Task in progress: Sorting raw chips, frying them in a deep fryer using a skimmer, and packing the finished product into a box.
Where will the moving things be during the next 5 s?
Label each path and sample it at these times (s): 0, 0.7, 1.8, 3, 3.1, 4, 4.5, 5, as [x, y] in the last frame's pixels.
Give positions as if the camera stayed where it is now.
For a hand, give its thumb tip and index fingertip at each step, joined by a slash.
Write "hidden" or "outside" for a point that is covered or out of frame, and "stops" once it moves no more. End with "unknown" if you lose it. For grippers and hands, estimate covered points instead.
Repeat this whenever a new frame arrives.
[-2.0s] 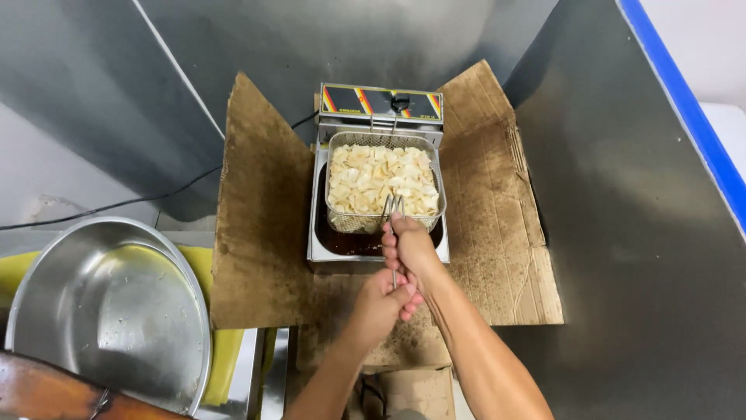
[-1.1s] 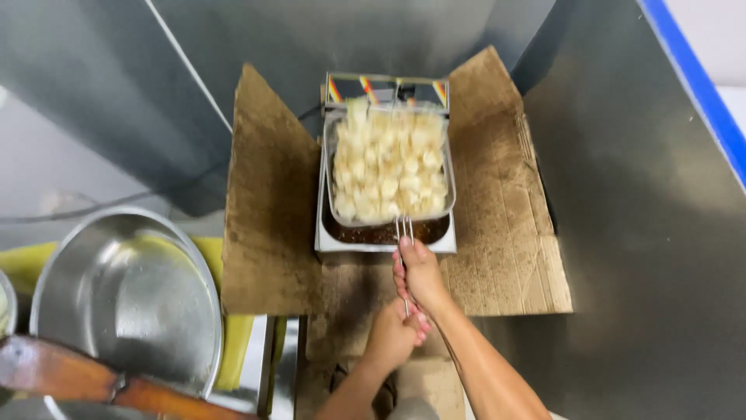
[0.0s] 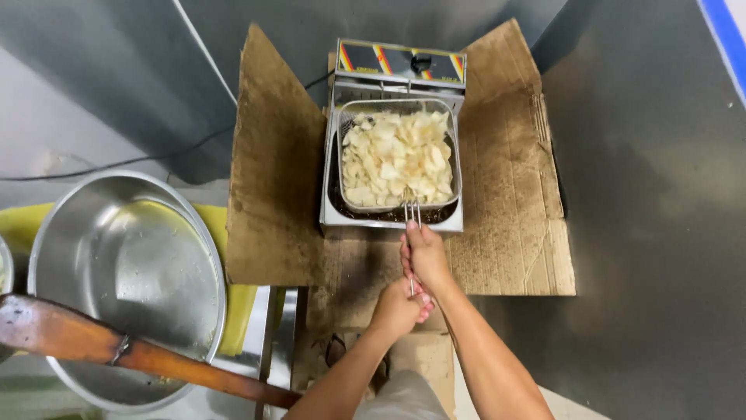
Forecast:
wire fryer basket of chips: [399, 157] [397, 163] [398, 148] [394, 163] [395, 152] [412, 122] [400, 184] [404, 161]
left hand: [427, 294]/[424, 294] [419, 307]/[421, 312] [416, 311]/[424, 315] [286, 352]/[278, 357] [239, 376]/[232, 380] outside outside outside
right hand: [413, 221]/[402, 239] [405, 232]/[405, 254] [406, 239]/[403, 260] [415, 228]/[412, 246] [420, 228]/[416, 247] [467, 189]/[461, 209] [424, 221]/[426, 238] [426, 213]/[430, 231]

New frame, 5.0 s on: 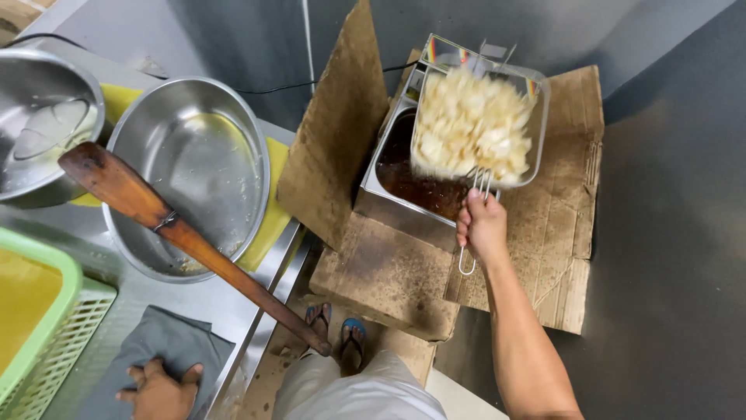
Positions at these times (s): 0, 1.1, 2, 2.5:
wire fryer basket of chips: [476, 126] hidden outside outside
mesh skimmer with long wooden handle: [166, 220] [34, 199] outside [287, 221]
left hand: [198, 366]/[156, 362] [213, 313]/[206, 291] [152, 325]/[161, 294] [336, 352]/[337, 330]

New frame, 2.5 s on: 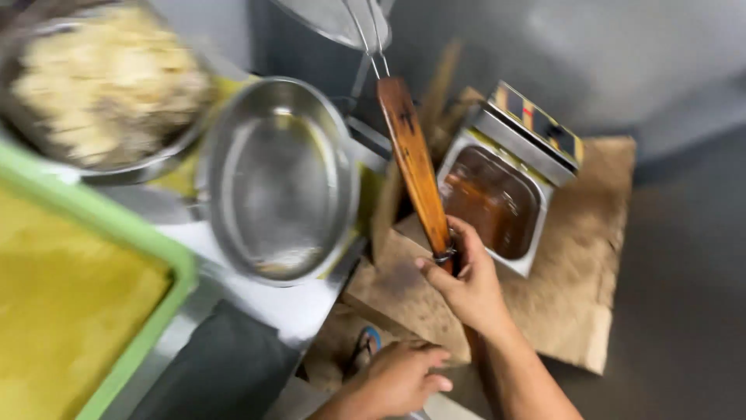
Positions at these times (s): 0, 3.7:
mesh skimmer with long wooden handle: [443, 251] [573, 258]
left hand: [444, 376]/[441, 355] [256, 337]/[256, 359]
right hand: [422, 261]/[444, 218] [577, 278]/[572, 252]

